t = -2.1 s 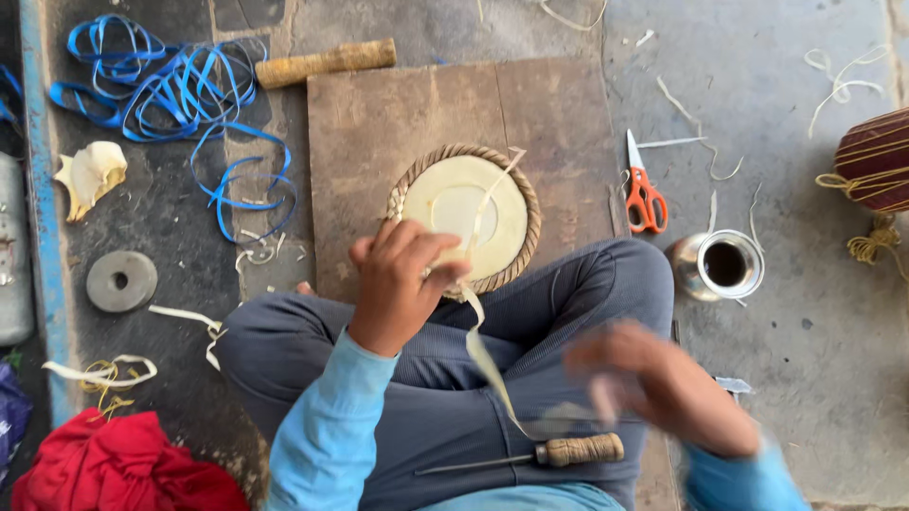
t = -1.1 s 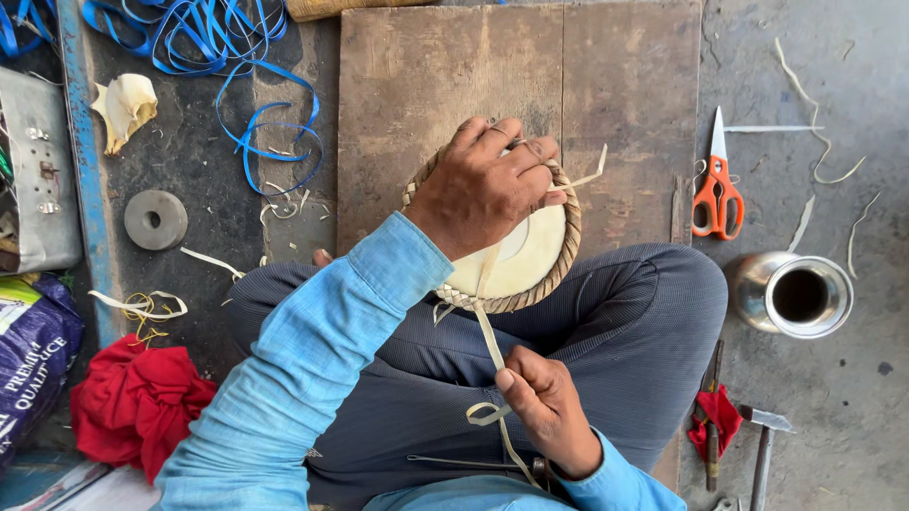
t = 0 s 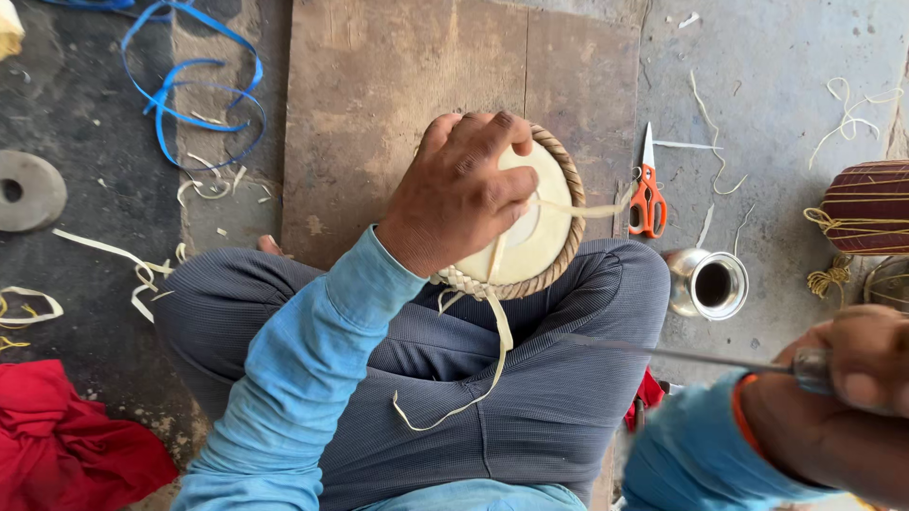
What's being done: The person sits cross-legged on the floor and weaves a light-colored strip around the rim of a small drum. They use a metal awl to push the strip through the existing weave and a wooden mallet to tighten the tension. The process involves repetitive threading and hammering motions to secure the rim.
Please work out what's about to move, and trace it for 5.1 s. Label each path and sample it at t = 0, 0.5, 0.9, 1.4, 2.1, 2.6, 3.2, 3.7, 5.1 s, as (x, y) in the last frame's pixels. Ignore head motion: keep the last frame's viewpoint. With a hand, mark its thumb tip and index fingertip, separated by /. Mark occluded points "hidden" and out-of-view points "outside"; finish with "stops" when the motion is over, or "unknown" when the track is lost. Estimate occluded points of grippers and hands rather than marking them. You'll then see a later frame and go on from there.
metal awl with wooden handle: (795, 369) (684, 303) (607, 335) (717, 401) (687, 397) (587, 429) (541, 391) (516, 407) (519, 393)
light-colored hide strip: (503, 348) (503, 348) (503, 348) (503, 348) (503, 348) (503, 348) (503, 348) (503, 348) (480, 366)
left hand: (530, 200)/(516, 193) (529, 192)/(523, 181) (523, 190)/(524, 181) (522, 189)/(527, 183) (511, 190)/(514, 184) (508, 189)/(513, 180) (510, 188)/(512, 168) (511, 204)/(509, 200) (478, 265)/(455, 268)
right hand: (894, 429)/(850, 376) outside/(829, 331) (751, 417)/(761, 372) (802, 474)/(763, 385) (733, 470)/(710, 396) (610, 468)/(602, 419) (551, 436)/(548, 393) (553, 430)/(512, 403) (520, 410)/(525, 364)

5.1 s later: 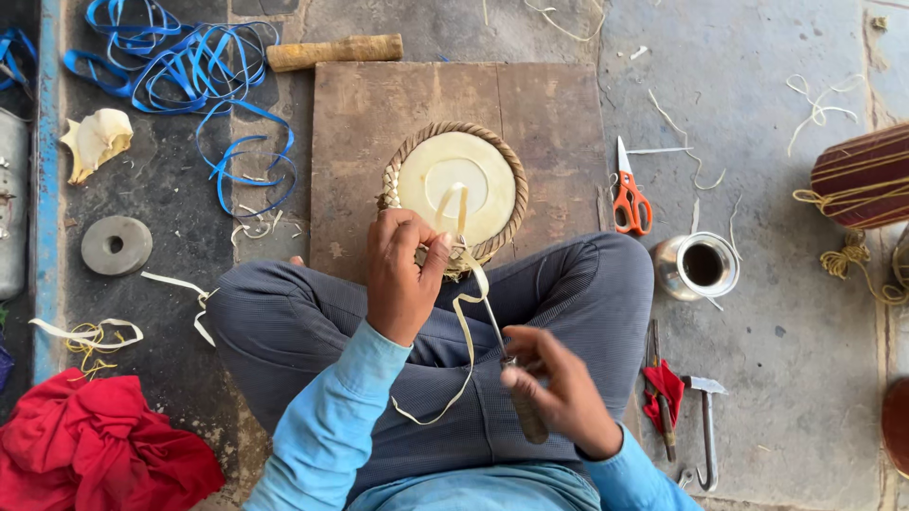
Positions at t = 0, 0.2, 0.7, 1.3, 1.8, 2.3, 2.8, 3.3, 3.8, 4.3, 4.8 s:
small drum with braided rim: (456, 193) (454, 190) (454, 191) (499, 202) (458, 178) (477, 191) (472, 209) (480, 222) (467, 178) (455, 173) (419, 185)
metal awl with wooden handle: (508, 361) (506, 358) (506, 360) (558, 381) (534, 414) (534, 414) (534, 414) (534, 414) (534, 414) (534, 414) hidden
light-colored hide strip: (466, 329) (466, 324) (463, 323) (491, 313) (478, 303) (477, 296) (475, 310) (466, 312) (480, 294) (504, 312) (407, 29)
left hand: (447, 237)/(430, 240) (446, 234)/(428, 240) (467, 241)/(453, 241) (498, 266)/(493, 260) (444, 240)/(447, 235) (496, 141)/(475, 110) (492, 161)/(472, 128) (498, 180)/(482, 144) (468, 143)/(463, 110) (472, 238)/(476, 225) (403, 106)/(390, 119)
right hand: (506, 370)/(511, 335) (490, 387)/(488, 345) (490, 383)/(486, 362) (564, 431)/(557, 411) (528, 331)/(524, 316) (502, 295)/(499, 303) (485, 317)/(485, 309) (484, 313)/(476, 331) (493, 284)/(476, 276) (491, 267)/(471, 282) (576, 198)/(552, 184)

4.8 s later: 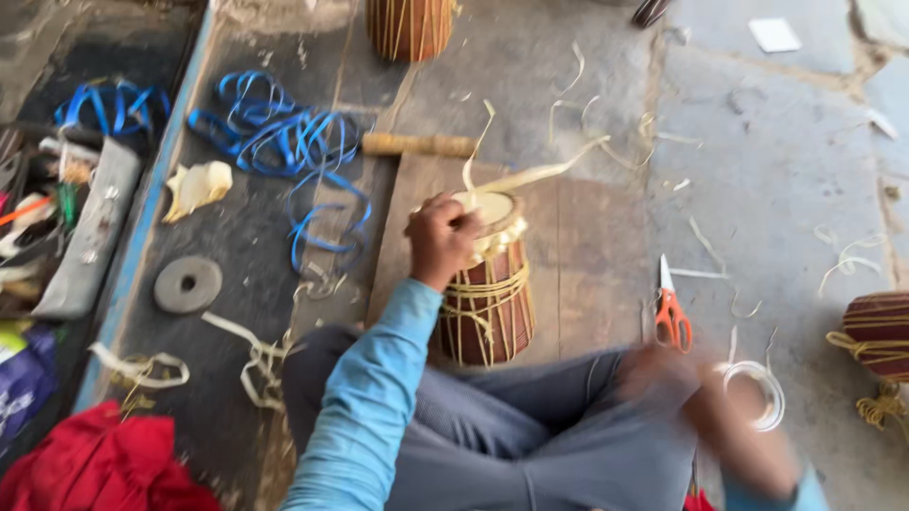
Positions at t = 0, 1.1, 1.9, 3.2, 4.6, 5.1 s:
small drum with braided rim: (483, 281) (486, 266) (484, 269) (490, 271) (511, 276) (504, 300)
metal awl with wooden handle: hidden (561, 294) (580, 284) (585, 294) (540, 372) (528, 376)
light-colored hide strip: (518, 177) (518, 177) (518, 177) (518, 177) (518, 177) (557, 297)
left hand: (482, 214)/(468, 222) (502, 228)/(473, 201) (518, 231)/(475, 211) (528, 232)/(482, 211) (534, 262)/(511, 261) (522, 317)/(520, 316)
right hand: (647, 322)/(619, 304) (575, 329)/(575, 287) (590, 308)/(585, 270) (584, 313)/(584, 276) (547, 365)/(521, 371) (561, 331)/(533, 351)

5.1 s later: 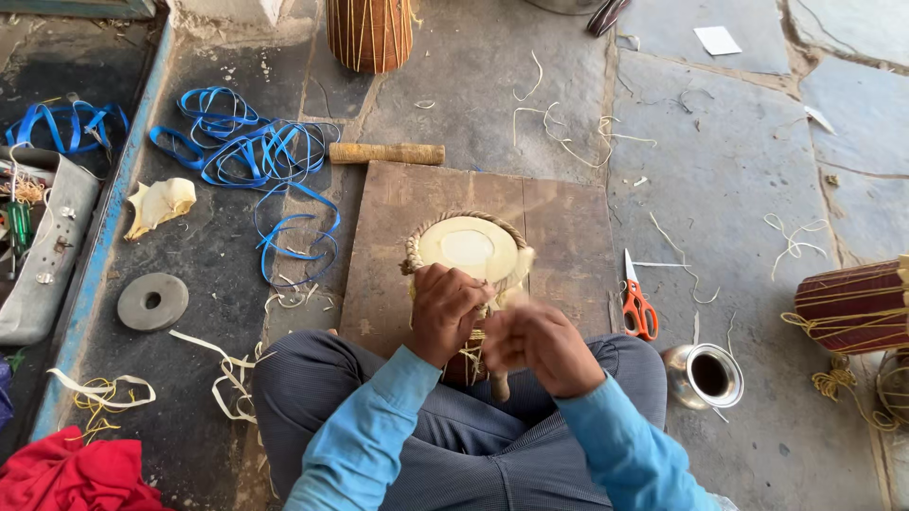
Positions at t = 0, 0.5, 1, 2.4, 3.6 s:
small drum with braided rim: (467, 281) (467, 274) (467, 283) (470, 242) (470, 260)
metal awl with wooden handle: (498, 378) (498, 378) (498, 378) (498, 378) (500, 351)
light-colored hide strip: (517, 277) (538, 368) (533, 243) (388, 294) (422, 320)
left hand: (485, 297)/(483, 295) (489, 295)/(495, 292) (479, 270)/(466, 269) (484, 285)/(482, 275) (483, 277)/(477, 269)
right hand: (523, 308)/(498, 329) (596, 453)/(581, 442) (573, 310)/(573, 308) (518, 287)/(522, 235) (490, 345)/(503, 315)

